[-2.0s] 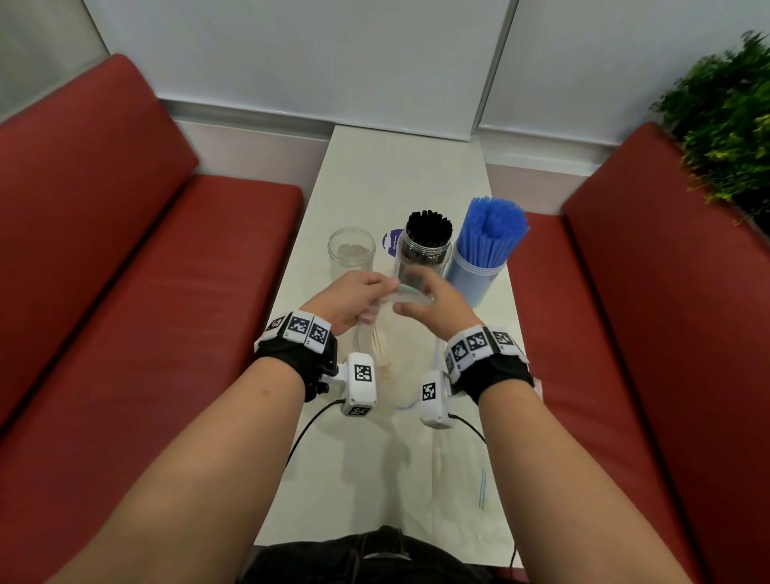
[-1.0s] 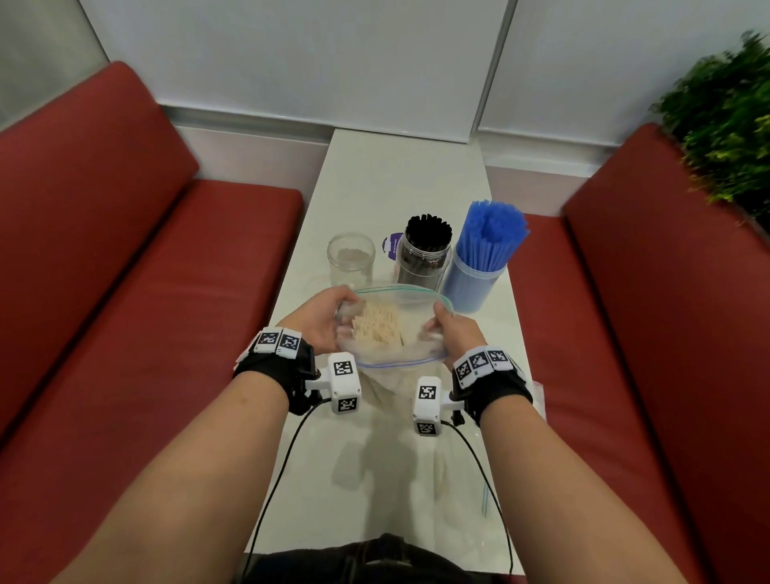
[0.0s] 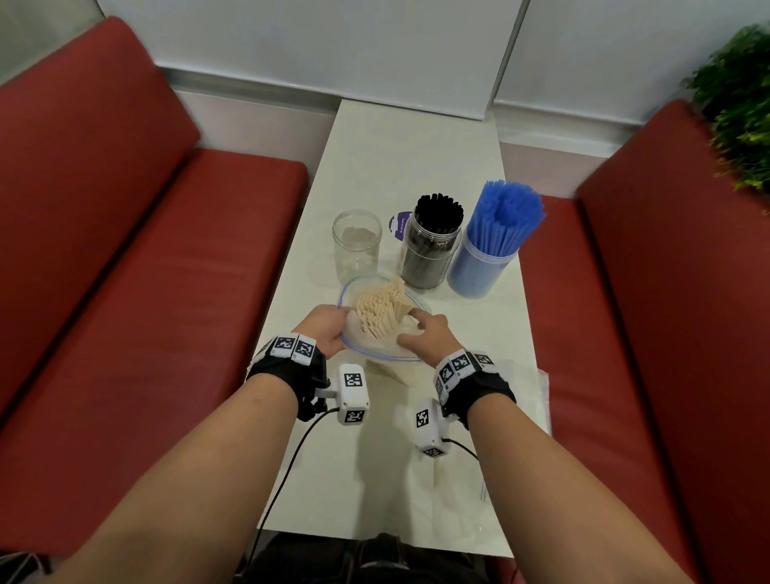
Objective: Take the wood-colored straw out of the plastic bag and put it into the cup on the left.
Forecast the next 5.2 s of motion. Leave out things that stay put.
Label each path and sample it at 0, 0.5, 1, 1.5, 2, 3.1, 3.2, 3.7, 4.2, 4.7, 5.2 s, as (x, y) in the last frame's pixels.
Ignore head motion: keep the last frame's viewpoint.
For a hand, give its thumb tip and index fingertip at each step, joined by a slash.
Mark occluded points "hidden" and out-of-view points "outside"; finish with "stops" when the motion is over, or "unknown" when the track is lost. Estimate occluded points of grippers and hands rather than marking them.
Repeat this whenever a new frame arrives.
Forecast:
clear zip plastic bag: (384, 326) (377, 328) (377, 327) (376, 327) (368, 329) (377, 328) (377, 327) (373, 323) (365, 323) (370, 331) (365, 339)
bunch of wood-colored straws: hidden hidden hidden hidden (394, 279) (362, 192) (357, 223) (350, 238) stops
left hand: (354, 316)/(362, 315) (351, 322)/(364, 310) (362, 318)/(372, 302) (346, 321)/(365, 303) (339, 319)/(358, 304) (340, 307)/(355, 294) (341, 305)/(356, 292) (333, 306)/(347, 306) (328, 317)/(345, 313) (330, 331)/(353, 322) (317, 334)/(335, 320)
right hand: (401, 338)/(405, 311) (379, 328)/(397, 304) (377, 334)/(389, 323) (385, 307)/(388, 310) (385, 262)/(382, 267) (349, 181)/(349, 181) (349, 204)/(348, 199) (393, 264)/(391, 268) (373, 329)/(381, 296) (357, 330)/(363, 320) (373, 349)/(367, 348)

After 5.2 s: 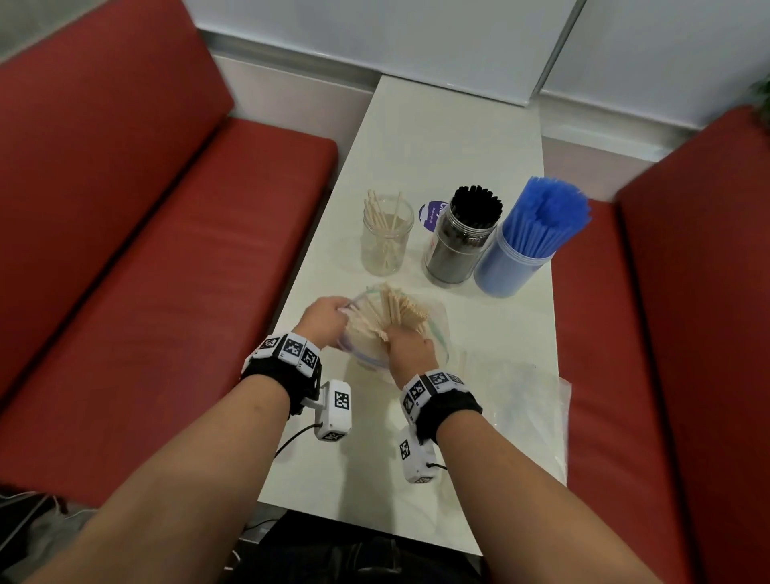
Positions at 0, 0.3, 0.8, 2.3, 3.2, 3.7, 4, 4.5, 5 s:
clear zip plastic bag: (387, 330) (384, 342) (397, 333) (387, 359) stops
bunch of wood-colored straws: (402, 315) (395, 331) (351, 338) (401, 217) (384, 247) (401, 207) (390, 224) hidden hidden
left hand: (339, 319)/(358, 307) (330, 347)/(340, 343) (327, 331)/(332, 309) (388, 250)/(395, 262) (361, 273)/(367, 287) (350, 310)/(352, 326) (356, 335)/(362, 332) (362, 351)/(361, 337) (347, 330)/(355, 323)
right hand: (394, 341)/(388, 338) (393, 353)/(378, 338) (364, 345)/(352, 346) (359, 188)/(392, 217) (382, 233)/(381, 234) (401, 195)/(394, 197) (387, 219)/(389, 225) (388, 205)/(389, 196) (370, 315)/(362, 318)

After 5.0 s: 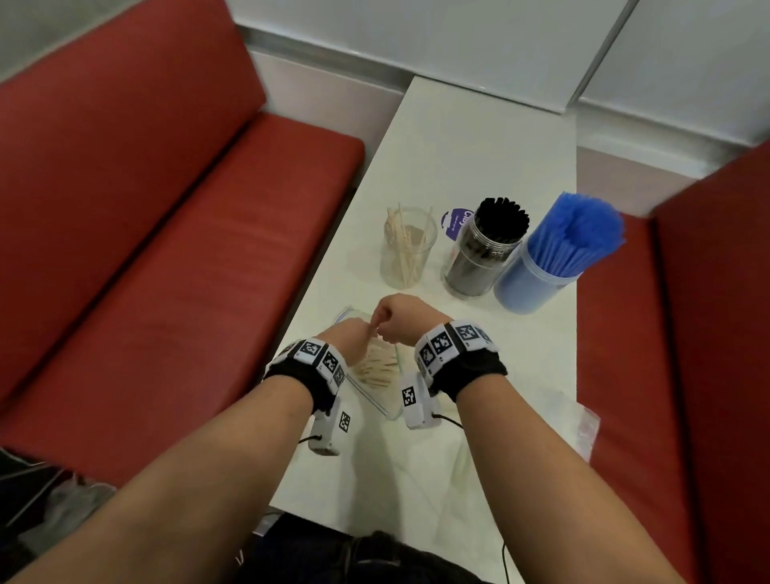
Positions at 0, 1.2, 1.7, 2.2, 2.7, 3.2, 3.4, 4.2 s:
bunch of wood-colored straws: hidden (386, 315) (432, 245) (422, 243) (427, 257) (416, 269) (409, 277) (389, 295)
left hand: (359, 338)/(368, 331) (366, 331)/(374, 303) (383, 282)/(406, 312) (416, 285)/(434, 294) (418, 281)/(434, 297) (416, 283)/(423, 299) (425, 302)/(420, 313) (392, 324)/(384, 329)
right hand: (383, 326)/(374, 329) (381, 325)/(379, 325) (423, 227)/(420, 225) (402, 219)/(413, 205) (405, 207)/(429, 207) (413, 158)/(402, 199) (407, 168)/(392, 232) (372, 293)/(377, 292)

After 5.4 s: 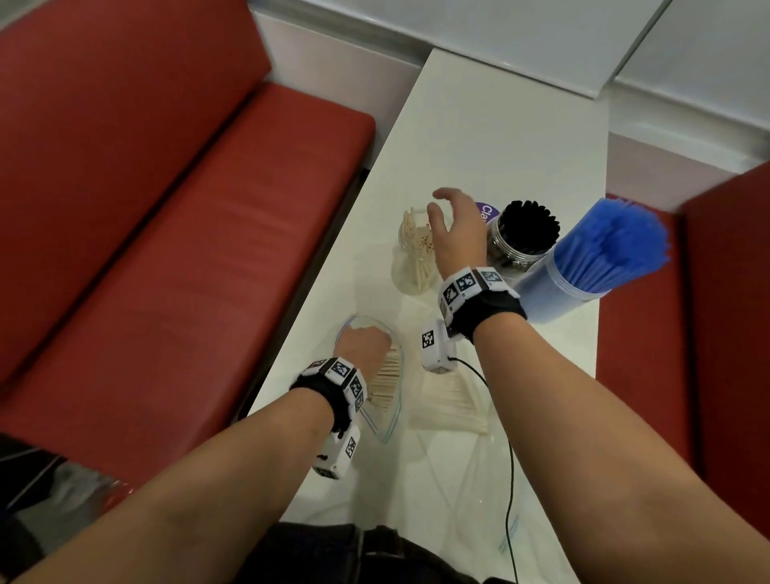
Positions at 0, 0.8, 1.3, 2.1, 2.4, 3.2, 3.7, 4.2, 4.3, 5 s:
bunch of wood-colored straws: hidden hidden hidden (501, 234) (480, 264) (416, 292) (460, 197) (456, 200) (445, 217) hidden
left hand: (370, 346)/(377, 346) (376, 323)/(365, 329) (545, 262)/(486, 274) (476, 279)/(517, 294) (465, 289)/(464, 307) (409, 319)/(412, 325) (347, 301)/(353, 317) (381, 370)/(381, 338) (378, 376)/(377, 343) (365, 351)/(365, 351)
right hand: (432, 206)/(433, 196) (365, 351)/(361, 349) (392, 296)/(405, 317) (437, 223)/(467, 254) (445, 207)/(479, 236) (410, 276)/(412, 280) (467, 172)/(466, 178) (467, 172)/(463, 175) (451, 194)/(447, 197) (407, 242)/(439, 207)

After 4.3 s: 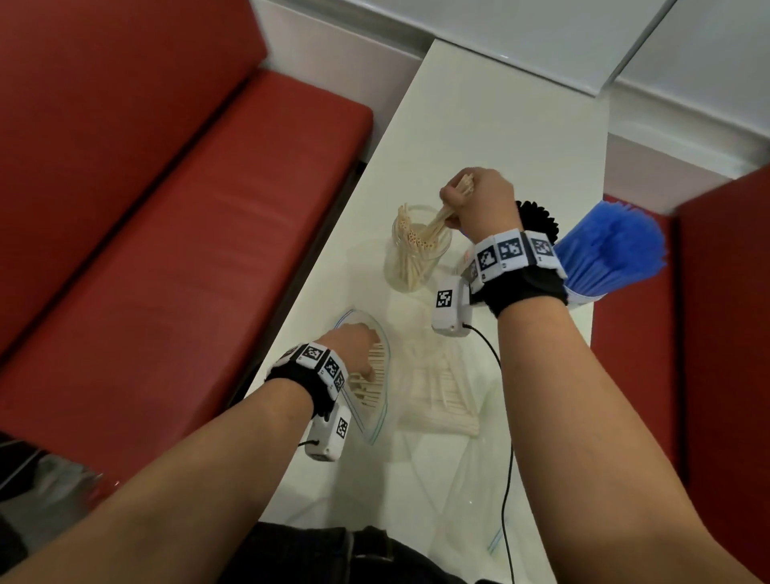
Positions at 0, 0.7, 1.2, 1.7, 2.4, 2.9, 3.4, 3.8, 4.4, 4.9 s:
bunch of wood-colored straws: hidden hidden hidden hidden (514, 254) (498, 247) (451, 273) (426, 278) (455, 210) (423, 238)
left hand: (371, 376)/(370, 342) (357, 350)/(358, 349) (354, 337)/(350, 334) (388, 314)/(380, 317) (422, 180)/(446, 223) (468, 279)/(506, 289) (446, 297)/(436, 320) (389, 295)/(394, 309) (368, 357)/(373, 341) (363, 347)/(358, 340)
right hand: (449, 193)/(445, 196) (403, 241)/(437, 206) (395, 316)/(365, 292) (370, 332)/(372, 346) (454, 227)/(476, 275) (439, 236)/(467, 255) (420, 225)/(449, 270) (417, 283)/(417, 280) (445, 204)/(441, 208) (416, 216)/(427, 211)

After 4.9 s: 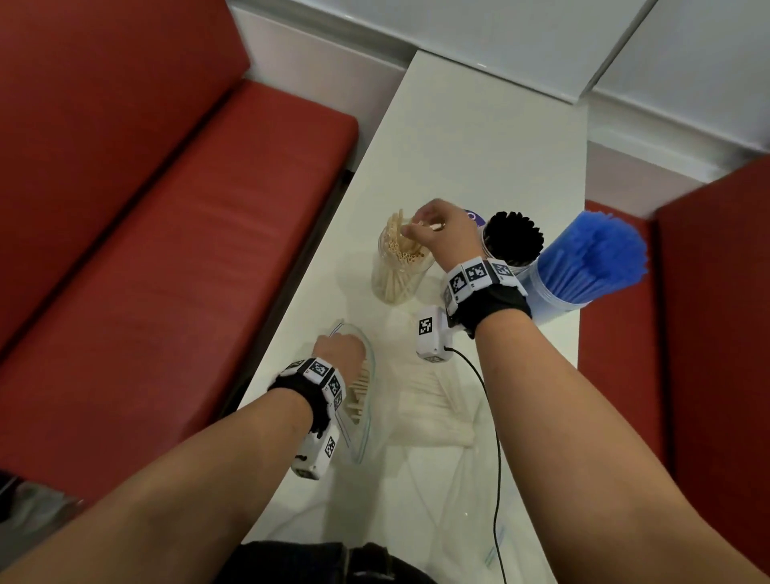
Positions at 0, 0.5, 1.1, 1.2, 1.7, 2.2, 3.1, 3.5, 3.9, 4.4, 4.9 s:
bunch of wood-colored straws: hidden hidden hidden hidden (393, 320) (523, 219) (466, 262) (455, 285) (431, 304) (492, 196) (443, 191)
left hand: (355, 361)/(349, 353) (344, 357)/(345, 357) (357, 335)/(346, 341) (357, 331)/(344, 338) (497, 257)/(443, 279) (431, 254)/(468, 294) (450, 285)/(457, 303) (450, 295)/(449, 317) (414, 325)/(414, 333) (360, 285)/(380, 300) (364, 332)/(371, 345)
right hand: (405, 229)/(415, 223) (407, 224)/(434, 187) (339, 370)/(341, 325) (347, 352)/(345, 339) (358, 305)/(371, 327) (458, 191)/(477, 233) (425, 237)/(440, 239) (431, 227)/(456, 246) (420, 305)/(430, 300) (490, 179)/(496, 179) (439, 179)/(439, 181)

